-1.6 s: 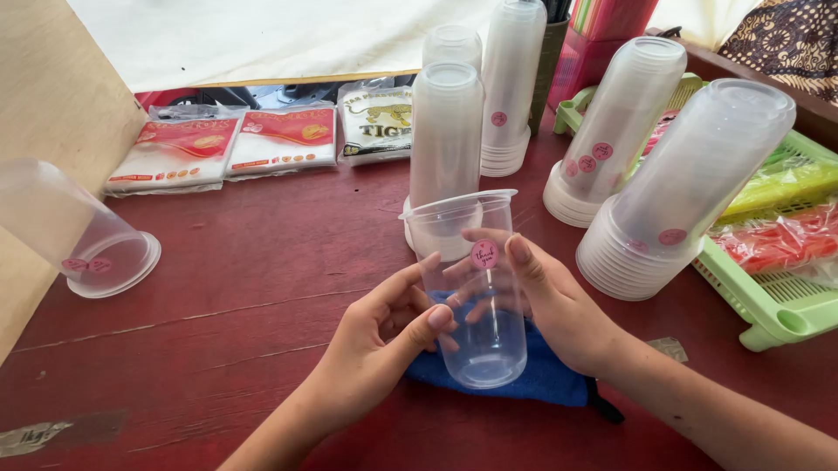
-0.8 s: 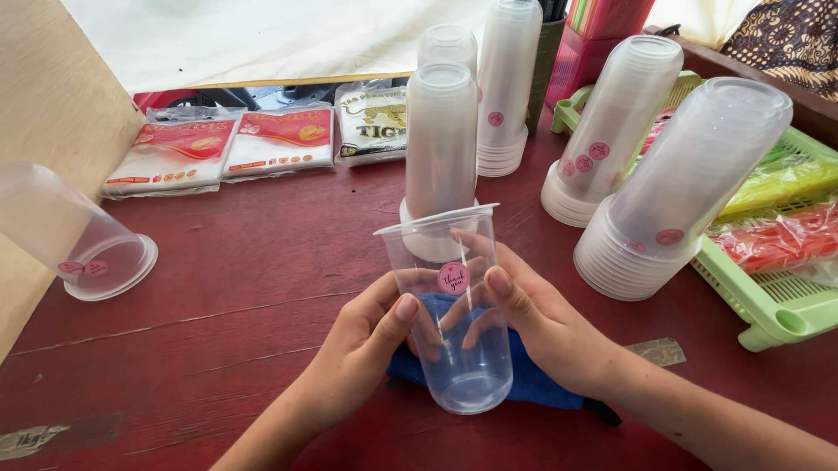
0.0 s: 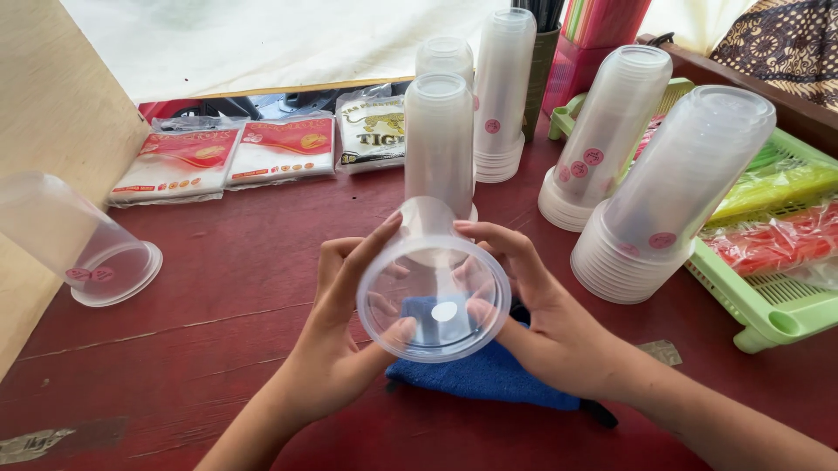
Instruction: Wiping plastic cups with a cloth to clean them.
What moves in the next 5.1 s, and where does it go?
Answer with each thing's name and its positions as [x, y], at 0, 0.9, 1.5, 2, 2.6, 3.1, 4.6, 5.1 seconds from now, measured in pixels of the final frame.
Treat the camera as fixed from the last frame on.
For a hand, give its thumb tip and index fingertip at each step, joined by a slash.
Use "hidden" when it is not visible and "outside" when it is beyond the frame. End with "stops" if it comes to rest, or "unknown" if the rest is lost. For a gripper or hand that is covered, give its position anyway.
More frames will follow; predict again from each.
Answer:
clear plastic cup with pink sticker: [431, 275] [438, 282] [427, 280] [427, 272] [423, 259] [435, 280] [425, 268] [427, 267]
left hand: [410, 325]/[394, 225] [417, 328]/[401, 232] [417, 322]/[389, 226] [410, 314]/[373, 224] [379, 298]/[360, 253] [420, 328]/[389, 220] [421, 327]/[388, 231] [432, 328]/[399, 265]
right hand: [472, 305]/[461, 230] [463, 317]/[467, 233] [458, 321]/[458, 232] [473, 315]/[459, 230] [479, 322]/[467, 212] [467, 334]/[464, 221] [451, 328]/[446, 260] [452, 320]/[460, 225]

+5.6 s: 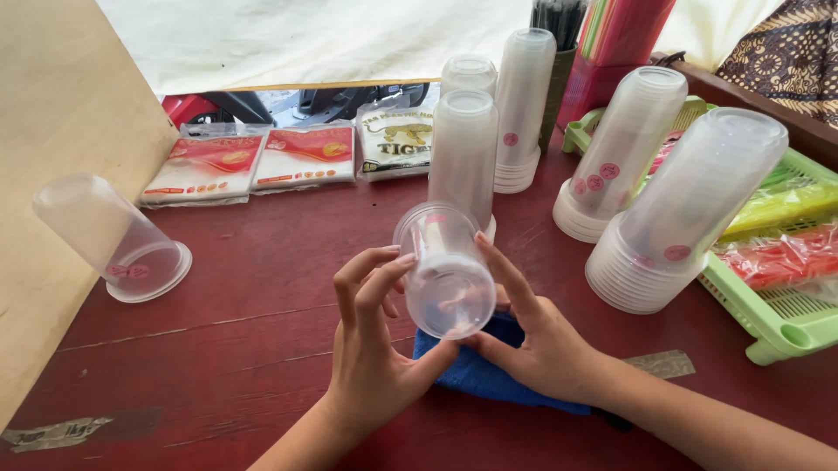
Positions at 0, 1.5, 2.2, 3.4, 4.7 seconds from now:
clear plastic cup with pink sticker: [444, 271] [438, 283] [421, 277] [383, 238] [393, 264]
left hand: [450, 333]/[406, 268] [461, 335]/[401, 274] [441, 327]/[375, 267] [368, 293]/[367, 269] [373, 306]/[361, 279]
right hand: [467, 339]/[481, 240] [460, 348]/[470, 248] [446, 331]/[449, 235] [443, 286]/[427, 233] [436, 306]/[444, 264]

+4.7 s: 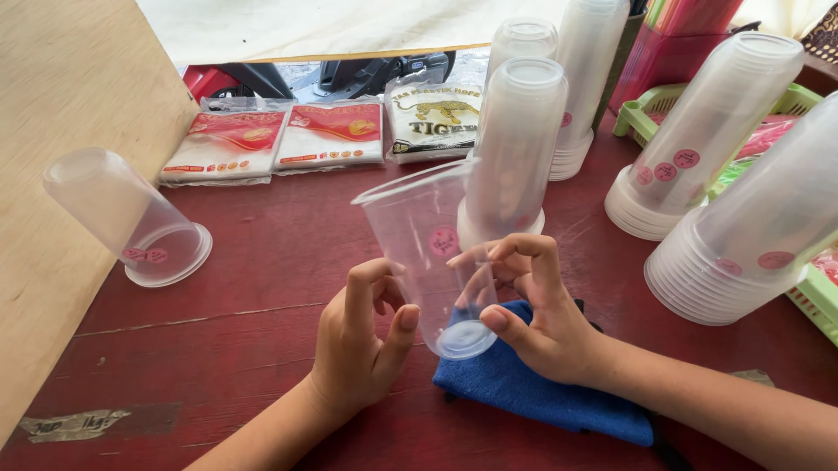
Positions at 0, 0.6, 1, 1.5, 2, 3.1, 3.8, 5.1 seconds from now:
left hand: [412, 309]/[396, 276] [403, 305]/[393, 289] [404, 305]/[393, 290] [403, 304]/[393, 292] [400, 306]/[391, 282] [444, 318]/[386, 241] [438, 312]/[385, 236] [389, 291]/[372, 239]
right hand: [487, 314]/[495, 264] [492, 311]/[481, 244] [490, 312]/[479, 244] [488, 311]/[477, 246] [484, 310]/[476, 242] [456, 325]/[463, 241] [463, 316]/[459, 232] [482, 285]/[462, 224]

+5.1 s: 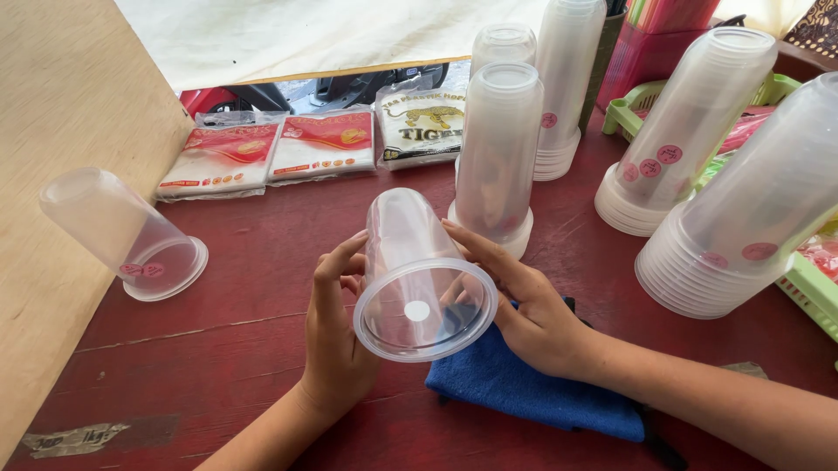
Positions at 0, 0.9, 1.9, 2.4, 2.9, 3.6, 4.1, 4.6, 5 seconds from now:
clear plastic cup with pink sticker: [416, 272] [422, 270] [415, 263] [409, 260] [412, 273] [414, 277] [406, 267] [411, 263] [413, 228]
left hand: [379, 292]/[360, 243] [352, 318]/[366, 250] [384, 310]/[361, 250] [410, 316]/[350, 251] [430, 314]/[364, 244] [439, 314]/[373, 251] [421, 296]/[376, 246] [406, 284]/[426, 255] [417, 298]/[407, 242]
right hand: [467, 283]/[447, 225] [475, 293]/[465, 245] [456, 311]/[457, 234] [456, 299]/[453, 228] [460, 298]/[449, 238] [449, 317]/[448, 243] [451, 317]/[445, 232] [457, 313]/[448, 240] [447, 309]/[462, 223]

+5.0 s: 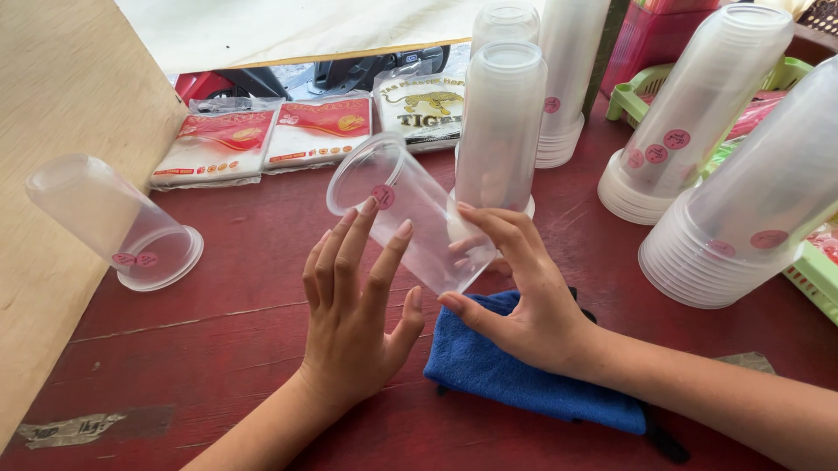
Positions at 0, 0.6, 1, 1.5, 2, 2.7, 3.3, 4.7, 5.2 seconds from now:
clear plastic cup with pink sticker: [412, 217] [419, 201] [414, 204] [413, 205] [413, 210] [414, 210] [429, 213] [416, 234] [393, 270]
left hand: [417, 290]/[406, 232] [424, 295]/[379, 219] [420, 293]/[379, 226] [420, 298]/[382, 231] [425, 303]/[399, 245] [420, 307]/[422, 255] [436, 320]/[423, 264] [429, 324]/[353, 233] [420, 331]/[350, 227]
right hand: [447, 301]/[463, 212] [451, 309]/[470, 215] [452, 291]/[463, 218] [452, 297]/[463, 225] [453, 301]/[465, 210] [454, 300]/[464, 211] [477, 302]/[481, 195] [438, 313]/[466, 207] [434, 342]/[446, 232]

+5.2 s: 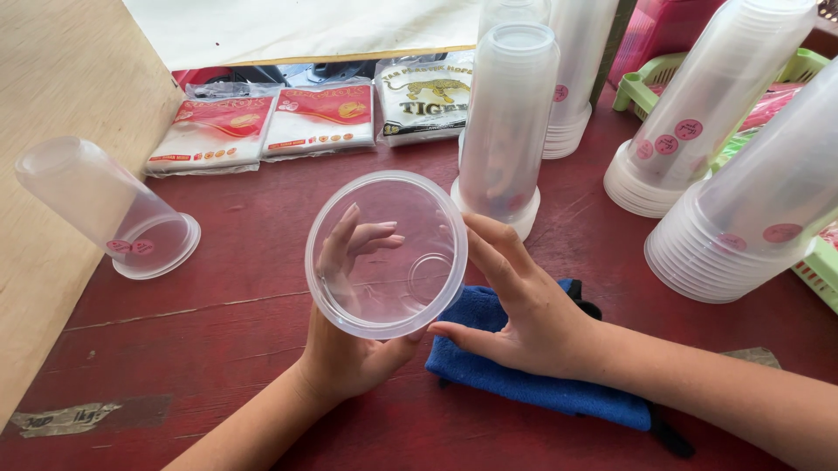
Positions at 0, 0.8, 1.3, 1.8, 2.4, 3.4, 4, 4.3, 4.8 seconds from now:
clear plastic cup with pink sticker: [398, 260] [387, 265] [384, 266] [388, 272] [401, 262] [422, 227] [427, 224] [437, 241] [438, 238]
left hand: [426, 324]/[354, 216] [421, 326]/[352, 222] [417, 324]/[353, 223] [427, 330]/[347, 225] [435, 313]/[368, 229] [407, 273]/[387, 216] [365, 300]/[379, 240] [379, 311]/[380, 249] [391, 305]/[381, 239]
right hand: [439, 335]/[454, 222] [436, 333]/[443, 234] [436, 330]/[440, 235] [441, 327]/[446, 237] [450, 326]/[456, 225] [514, 289]/[477, 212] [513, 280]/[480, 273] [456, 314]/[486, 268] [455, 313]/[488, 265]

